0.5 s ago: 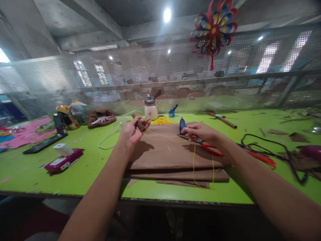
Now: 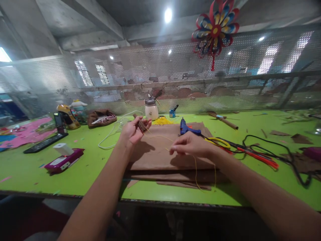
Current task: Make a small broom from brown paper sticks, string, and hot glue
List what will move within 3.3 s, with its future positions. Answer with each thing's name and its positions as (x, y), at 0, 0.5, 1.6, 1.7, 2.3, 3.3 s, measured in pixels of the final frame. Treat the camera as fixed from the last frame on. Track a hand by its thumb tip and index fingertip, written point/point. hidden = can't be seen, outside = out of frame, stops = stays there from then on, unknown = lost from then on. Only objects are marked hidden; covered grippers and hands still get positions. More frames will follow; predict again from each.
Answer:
bundle of brown paper sticks: (141, 125) (145, 122) (167, 132) (170, 133) (164, 140) (157, 123)
yellow string: (190, 154) (179, 142) (181, 148) (181, 148) (169, 165) (164, 150)
left hand: (139, 118)/(142, 118) (146, 118)/(153, 116) (170, 132)/(175, 136) (172, 135)/(177, 139) (168, 142)/(173, 145) (157, 116)/(158, 116)
right hand: (173, 149)/(171, 155) (178, 128)/(179, 134) (188, 123)/(189, 128) (192, 121)/(193, 125) (219, 112)/(221, 115) (161, 150)/(161, 155)

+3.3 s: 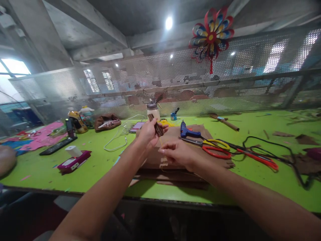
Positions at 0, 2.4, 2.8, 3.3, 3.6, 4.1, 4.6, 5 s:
bundle of brown paper sticks: (156, 126) (144, 123) (148, 123) (150, 123) (147, 127) (137, 127) (136, 127) (139, 128)
yellow string: (162, 151) (154, 167) (153, 168) (151, 168) (155, 168) (161, 166) (161, 163) (157, 163)
left hand: (156, 119)/(157, 119) (150, 121)/(150, 119) (152, 123)/(152, 119) (155, 127)/(154, 119) (150, 120)/(152, 124) (137, 119)/(139, 122) (134, 119)/(136, 121) (137, 120)/(139, 121)

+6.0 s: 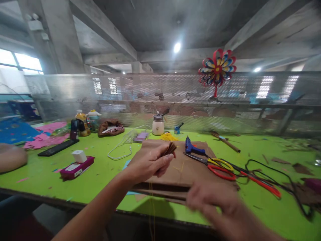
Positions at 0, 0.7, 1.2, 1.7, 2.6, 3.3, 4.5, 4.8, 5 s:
bundle of brown paper sticks: (167, 151) (167, 178) (163, 181) (156, 184) hidden (124, 173) (153, 145) (159, 146) (167, 155)
yellow string: (151, 195) (186, 173) (187, 168) (184, 166) (175, 149) (174, 198) (179, 197) (183, 194) (185, 194)
left hand: (172, 156)/(174, 159) (174, 186)/(179, 187) (168, 188)/(173, 178) (160, 191)/(166, 181) unknown
right hand: (201, 190)/(193, 197) (195, 173)/(198, 183) (204, 162)/(207, 169) (216, 151)/(218, 155) (207, 144)/(207, 148) (209, 149)/(203, 146) (158, 159)/(158, 159) (173, 157)/(169, 158) (180, 160)/(184, 167)

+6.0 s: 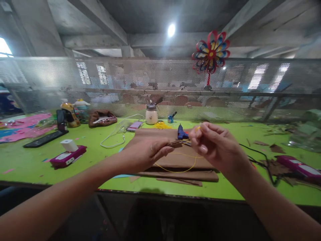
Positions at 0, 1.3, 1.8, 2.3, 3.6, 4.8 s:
bundle of brown paper sticks: (172, 145) hidden (140, 139) (149, 147) (152, 151) (151, 158)
yellow string: (178, 171) (79, 126) (164, 142) (177, 148) (176, 154) (176, 154)
right hand: (200, 128)/(197, 139) (108, 100)/(114, 112) (183, 131)/(182, 136) (207, 142)/(208, 149) (198, 179)/(197, 184) (196, 170)/(196, 176)

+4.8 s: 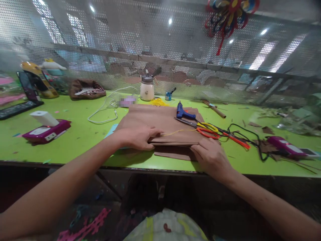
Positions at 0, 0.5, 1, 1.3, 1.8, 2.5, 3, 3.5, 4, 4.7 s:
bundle of brown paper sticks: (148, 137) (148, 135) (148, 136) (147, 136) (147, 134) (145, 131) stops
small brown paper sheet: (176, 155) (178, 155) (182, 160) (196, 156) (187, 184) (184, 188) (192, 186) (266, 149) (257, 140) (250, 145)
brown paper offcut: hidden hidden hidden hidden (187, 161) (189, 162) (194, 163) (191, 162) stops
left hand: (154, 147)/(164, 134) (154, 145)/(164, 135) (153, 148)/(163, 135) (154, 149)/(163, 134) (155, 142)/(163, 132) (167, 160)/(179, 144) (181, 170)/(180, 167) (186, 183)/(187, 170) (192, 189)/(183, 157) (206, 189)/(200, 162)
right hand: (195, 148)/(194, 153) (201, 158)/(197, 162) (210, 173)/(202, 175) (235, 166)/(230, 161) (216, 197)/(209, 198) (214, 185)/(205, 178) (228, 190)/(219, 187) (307, 137)/(309, 135) (280, 129)/(283, 130) (269, 134)/(270, 135)

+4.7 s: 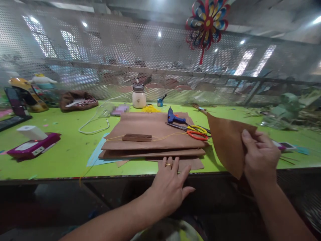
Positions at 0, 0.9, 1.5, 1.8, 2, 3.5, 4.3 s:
bundle of brown paper sticks: (137, 138) (137, 138) (137, 138) (137, 138) (137, 138) (131, 128) (138, 115)
small brown paper sheet: (230, 144) (208, 138) (178, 129) (167, 120) (169, 121) (155, 123) (151, 137)
brown paper offcut: (182, 165) (168, 164) stops
left hand: (195, 190)/(189, 164) (170, 176)/(173, 167) (155, 124)/(158, 125) (152, 110)/(152, 111) (149, 108)/(148, 110) (133, 129)/(131, 133) (141, 117)/(142, 116)
right hand: (242, 132)/(245, 133) (212, 134)/(212, 132) (195, 120)/(196, 119) (187, 104)/(189, 109) (180, 103)/(178, 106) (166, 134)/(159, 134) (162, 149)/(157, 152)

